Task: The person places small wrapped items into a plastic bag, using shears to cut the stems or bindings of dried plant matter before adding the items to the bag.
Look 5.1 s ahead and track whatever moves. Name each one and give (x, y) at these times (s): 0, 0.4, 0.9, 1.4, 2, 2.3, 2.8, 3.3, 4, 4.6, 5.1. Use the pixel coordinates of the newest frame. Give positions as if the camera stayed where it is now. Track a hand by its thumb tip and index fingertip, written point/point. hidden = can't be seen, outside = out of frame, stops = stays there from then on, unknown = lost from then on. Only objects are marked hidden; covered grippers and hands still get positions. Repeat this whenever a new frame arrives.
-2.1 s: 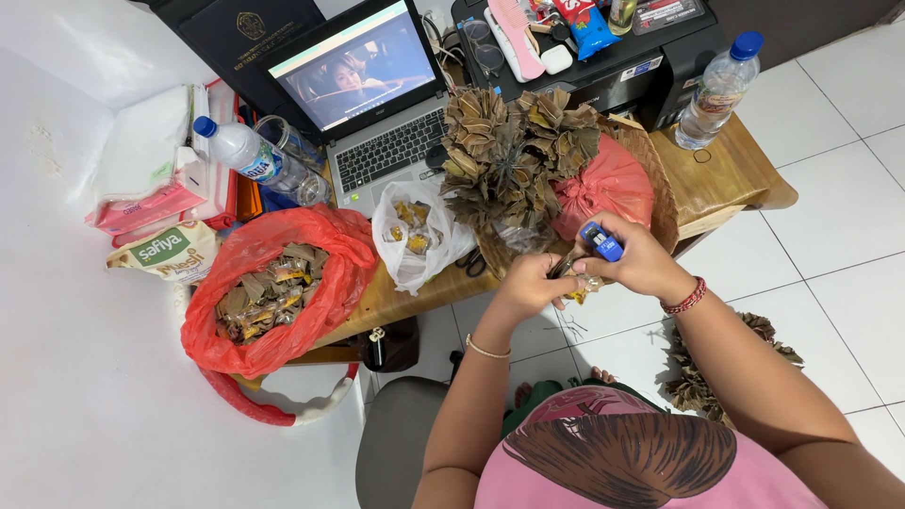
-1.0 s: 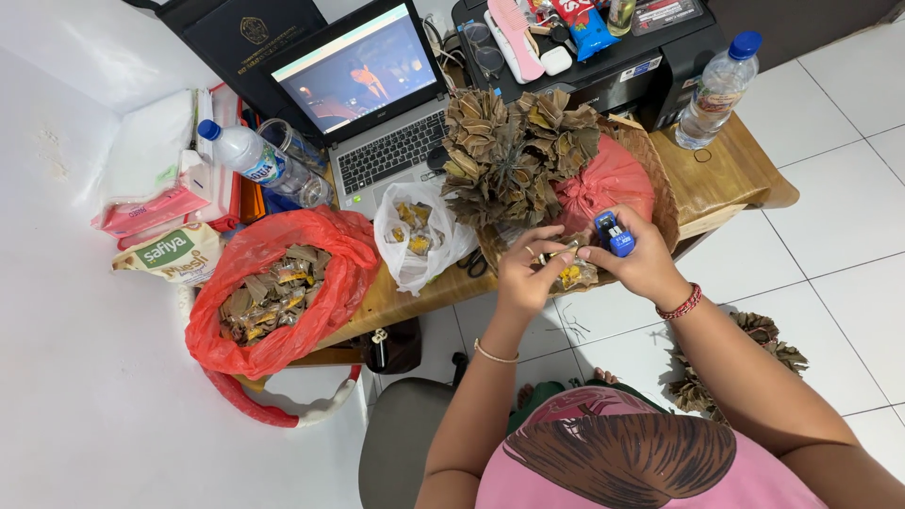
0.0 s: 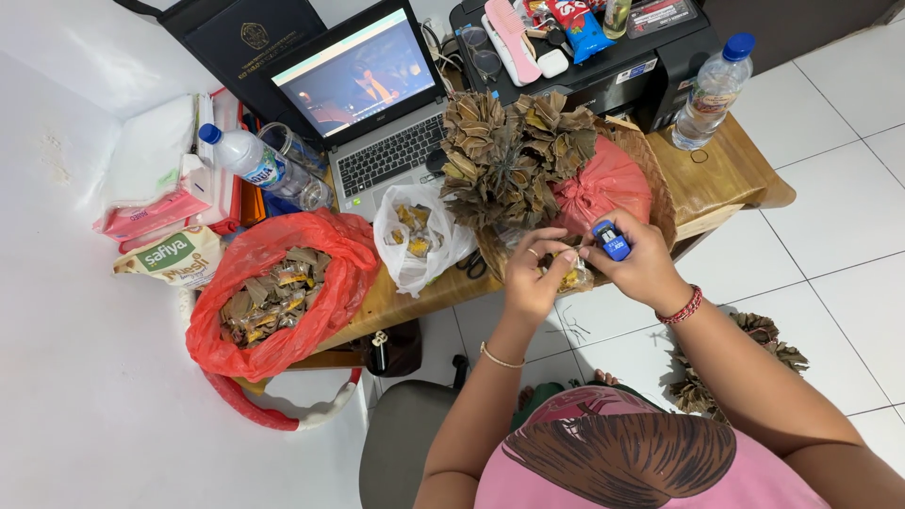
blue stapler: (611, 240) (615, 240) (609, 244) (615, 236) (607, 250) (604, 256) (603, 254) (589, 238) (426, 322) (442, 322) (509, 304)
small yellow packet with dried leaf: (571, 269) (568, 257) (564, 259) (571, 253) (567, 252) (566, 254) (566, 256) (549, 262) (353, 329) hidden hidden
left hand: (569, 250)/(569, 247) (572, 252)/(554, 235) (564, 252)/(540, 235) (574, 253)/(562, 242) (566, 252)/(545, 236) (574, 255)/(556, 240) (575, 255)/(556, 233) (543, 256)/(533, 229) (335, 327)/(343, 334) (332, 256)/(324, 256) (444, 243)/(436, 233)
right hand: (579, 251)/(584, 234) (583, 245)/(598, 230) (579, 269)/(580, 213) (577, 258)/(589, 225) (589, 264)/(588, 207) (585, 279)/(585, 247) (582, 269)/(592, 254) (585, 249)/(575, 233) (401, 316)/(403, 314) (417, 312)/(423, 312) (491, 287)/(491, 290)

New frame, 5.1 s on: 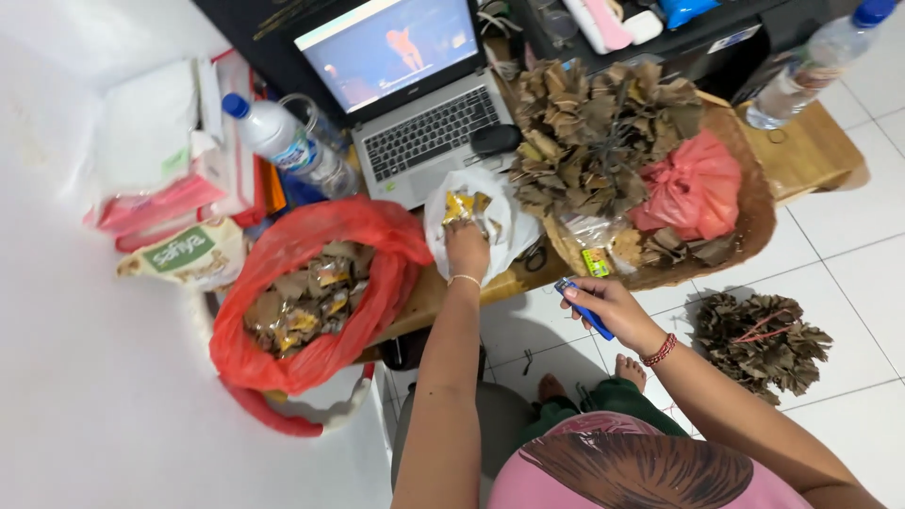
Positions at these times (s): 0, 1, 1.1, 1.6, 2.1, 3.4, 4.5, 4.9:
blue stapler: (584, 308) (612, 279) (623, 268) (671, 244) (694, 251) (859, 247) (737, 245) (748, 248)
small clear packet with yellow contents: hidden (501, 236) (541, 241) (624, 269) (658, 273) (795, 249) (689, 236) (684, 259)
folded dried leaf piece: hidden hidden hidden hidden hidden (700, 257) (663, 250) (657, 251)
left hand: (481, 237)/(471, 227) (508, 230)/(483, 215) (551, 241)/(524, 220) (639, 252)/(626, 247) (658, 267)/(656, 259) (687, 264)/(700, 259) (694, 252)/(657, 236) (679, 257)/(668, 241)
right hand: (566, 291)/(559, 293) (586, 281)/(583, 266) (588, 278)/(594, 250) (637, 259)/(648, 237) (662, 275)/(668, 253) (817, 256)/(828, 241) (705, 243)/(720, 234) (704, 262)/(714, 243)

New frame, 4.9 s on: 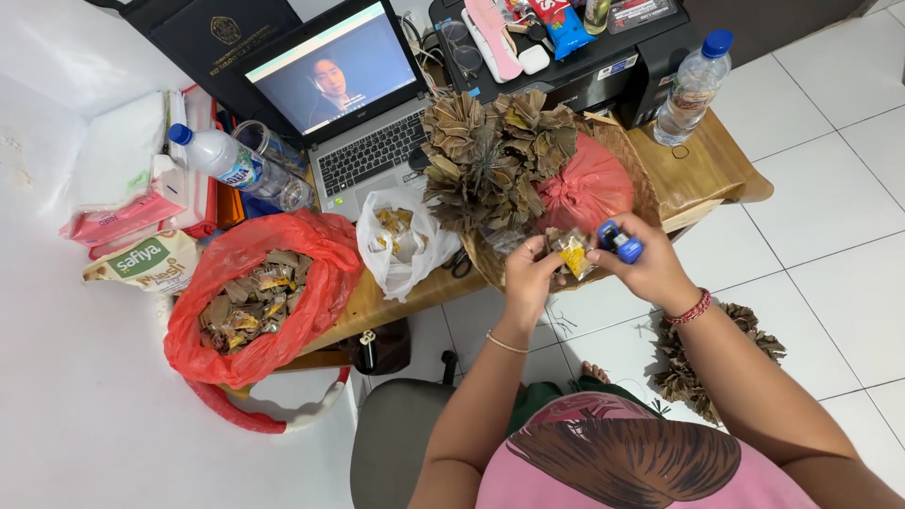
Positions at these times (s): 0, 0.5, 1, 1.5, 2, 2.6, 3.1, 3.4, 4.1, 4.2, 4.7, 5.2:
blue stapler: (619, 243) (605, 247) (612, 240) (615, 240) (603, 262) (600, 263) (604, 262) (602, 266) (604, 264) (603, 263) (591, 253) (474, 292)
small clear packet with yellow contents: (571, 254) (573, 262) (574, 265) (569, 265) (564, 258) (563, 256) (569, 278) (568, 282) (570, 279) (571, 279) (553, 275) (419, 300)
folded dried leaf piece: (553, 247) (565, 246) (564, 246) (561, 243) (556, 246) (557, 244) (564, 261) (564, 266) (561, 265) (561, 266) (539, 261) (407, 295)
left hand: (570, 253)/(564, 239) (567, 243)/(566, 237) (575, 253)/(566, 241) (565, 254)/(559, 241) (564, 250)/(556, 237) (568, 253)/(557, 230) (575, 274)/(574, 227) (576, 280)/(581, 236) (574, 284)/(576, 263) (577, 285)/(577, 260) (550, 278)/(547, 251) (409, 296)/(408, 300)
right hand: (583, 257)/(591, 238) (589, 259)/(594, 238) (585, 254)/(600, 228) (580, 259)/(594, 229) (577, 278)/(584, 256) (577, 275)/(600, 268) (581, 292)/(580, 257) (579, 293)/(583, 263) (581, 292)/(591, 264) (580, 289)/(590, 264) (573, 273)/(567, 249) (460, 293)/(453, 283)

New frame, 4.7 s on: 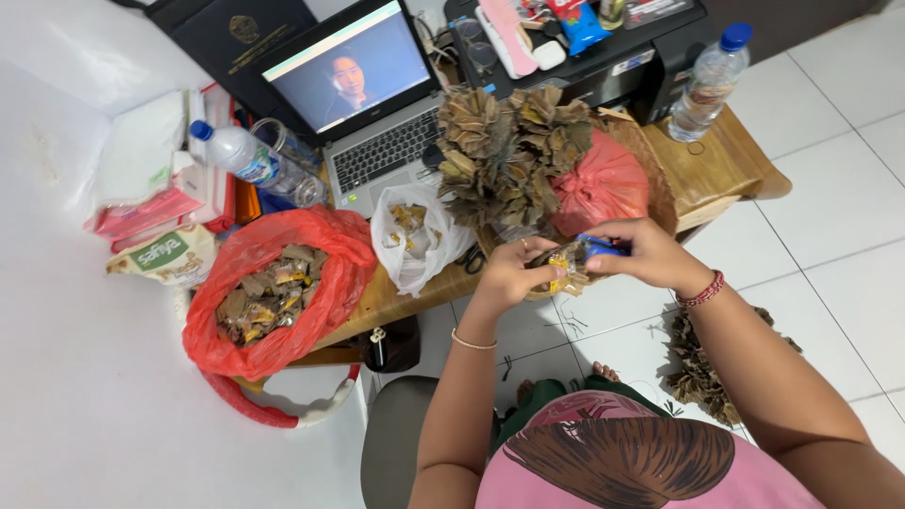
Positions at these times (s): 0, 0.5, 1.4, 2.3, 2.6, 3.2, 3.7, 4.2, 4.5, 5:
blue stapler: (602, 249) (484, 288) (475, 286) (527, 288) (521, 290) (527, 283) (547, 259) (612, 257) (660, 239) (720, 230)
small clear packet with yellow contents: (564, 271) (430, 296) hidden hidden hidden hidden hidden hidden hidden hidden
folded dried leaf piece: (550, 257) (418, 292) hidden hidden hidden hidden hidden hidden hidden hidden
small clear packet with yellow contents: hidden hidden hidden hidden hidden (419, 241) (507, 266) (565, 259) (611, 240) (667, 226)
left hand: (561, 273)/(558, 247) (420, 292)/(418, 296) (294, 277)/(273, 274) (453, 238)/(451, 234) (451, 239)/(448, 227) (434, 250)/(416, 241) (519, 282)/(507, 273) (580, 266)/(571, 258) (619, 246)/(612, 234) (601, 257)/(575, 248)
right hand: (584, 269)/(578, 245) (471, 289)/(464, 280) (454, 276)/(456, 273) (511, 274)/(512, 271) (505, 279)/(505, 275) (501, 277)/(505, 265) (520, 273)/(527, 251) (581, 272)/(591, 252) (627, 254)/(638, 233) (685, 242)/(695, 225)

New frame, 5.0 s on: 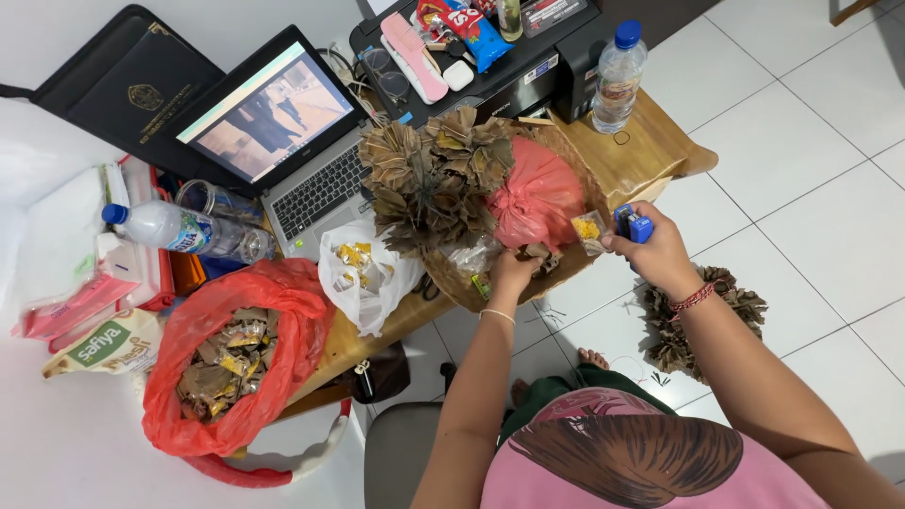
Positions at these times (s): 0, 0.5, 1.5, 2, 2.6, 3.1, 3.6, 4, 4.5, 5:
blue stapler: (635, 225) (615, 233) (576, 247) (570, 248) (564, 237) (561, 238) (548, 243) (539, 275) (539, 276) (543, 263)
small clear packet with yellow contents: (588, 229) (569, 242) (541, 259) (544, 269) (528, 264) (515, 260) (500, 267) (503, 273) (501, 277) (503, 283)
folded dried leaf piece: (534, 254) (529, 249) (533, 253) (532, 259) (518, 246) (510, 246) (502, 252) (495, 262) (492, 272) (496, 270)
left hand: (543, 261)/(520, 254) (535, 254)/(527, 246) (524, 236)/(525, 243) (562, 261)/(530, 246) (523, 256)/(522, 246) (527, 263)/(516, 246) (508, 265)/(501, 256) (499, 273)/(491, 261) (509, 277)/(503, 265) (508, 280)/(503, 257)
right hand: (607, 242)/(612, 224) (588, 250)/(588, 229) (563, 260)/(560, 240) (565, 263)/(556, 239) (539, 260)/(545, 238) (532, 256)/(541, 235) (518, 263)/(525, 237) (518, 296)/(509, 254) (517, 296)/(531, 274) (526, 286)/(518, 244)

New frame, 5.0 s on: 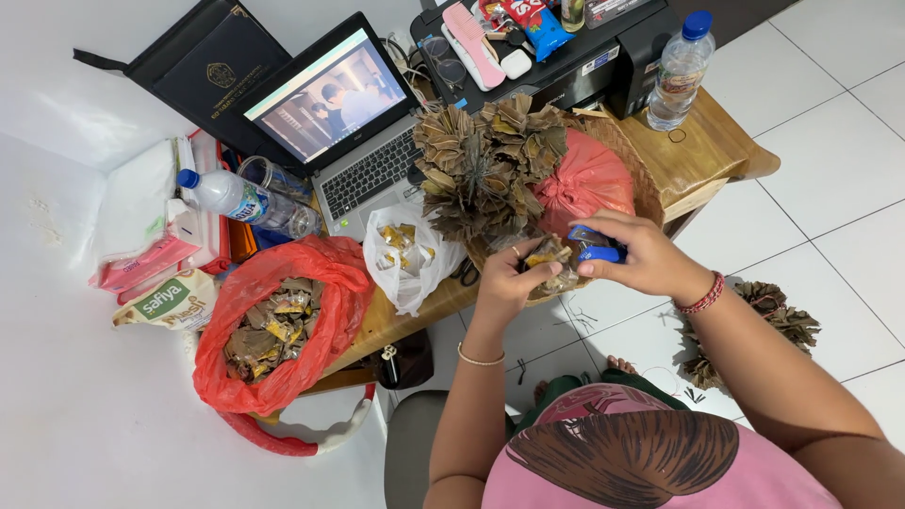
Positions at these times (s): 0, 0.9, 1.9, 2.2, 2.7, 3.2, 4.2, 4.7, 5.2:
blue stapler: (597, 247) (599, 233) (559, 259) (514, 269) (455, 311) (451, 318) (450, 317) (435, 321) (413, 335)
small clear packet with yellow contents: (553, 266) (567, 269) (532, 277) (480, 287) (422, 320) (410, 323) (413, 321) (402, 326) (250, 345)
folded dried leaf piece: (546, 253) (549, 255) (523, 264) (464, 283) (409, 318) (398, 323) (401, 322) (390, 331) (237, 341)
left hand: (559, 263)/(554, 241) (559, 256)/(556, 247) (536, 263)/(528, 254) (473, 286)/(466, 275) (417, 318)/(410, 306) (406, 327)/(396, 313) (411, 328)/(397, 315) (400, 328)/(390, 318) (231, 351)/(250, 346)
right hand: (578, 269)/(571, 228) (568, 260)/(569, 219) (538, 281)/(544, 261) (506, 292)/(492, 263) (447, 342)/(447, 318) (443, 348)/(441, 321) (440, 339)/(447, 322) (424, 344)/(431, 326) (402, 359)/(402, 334)

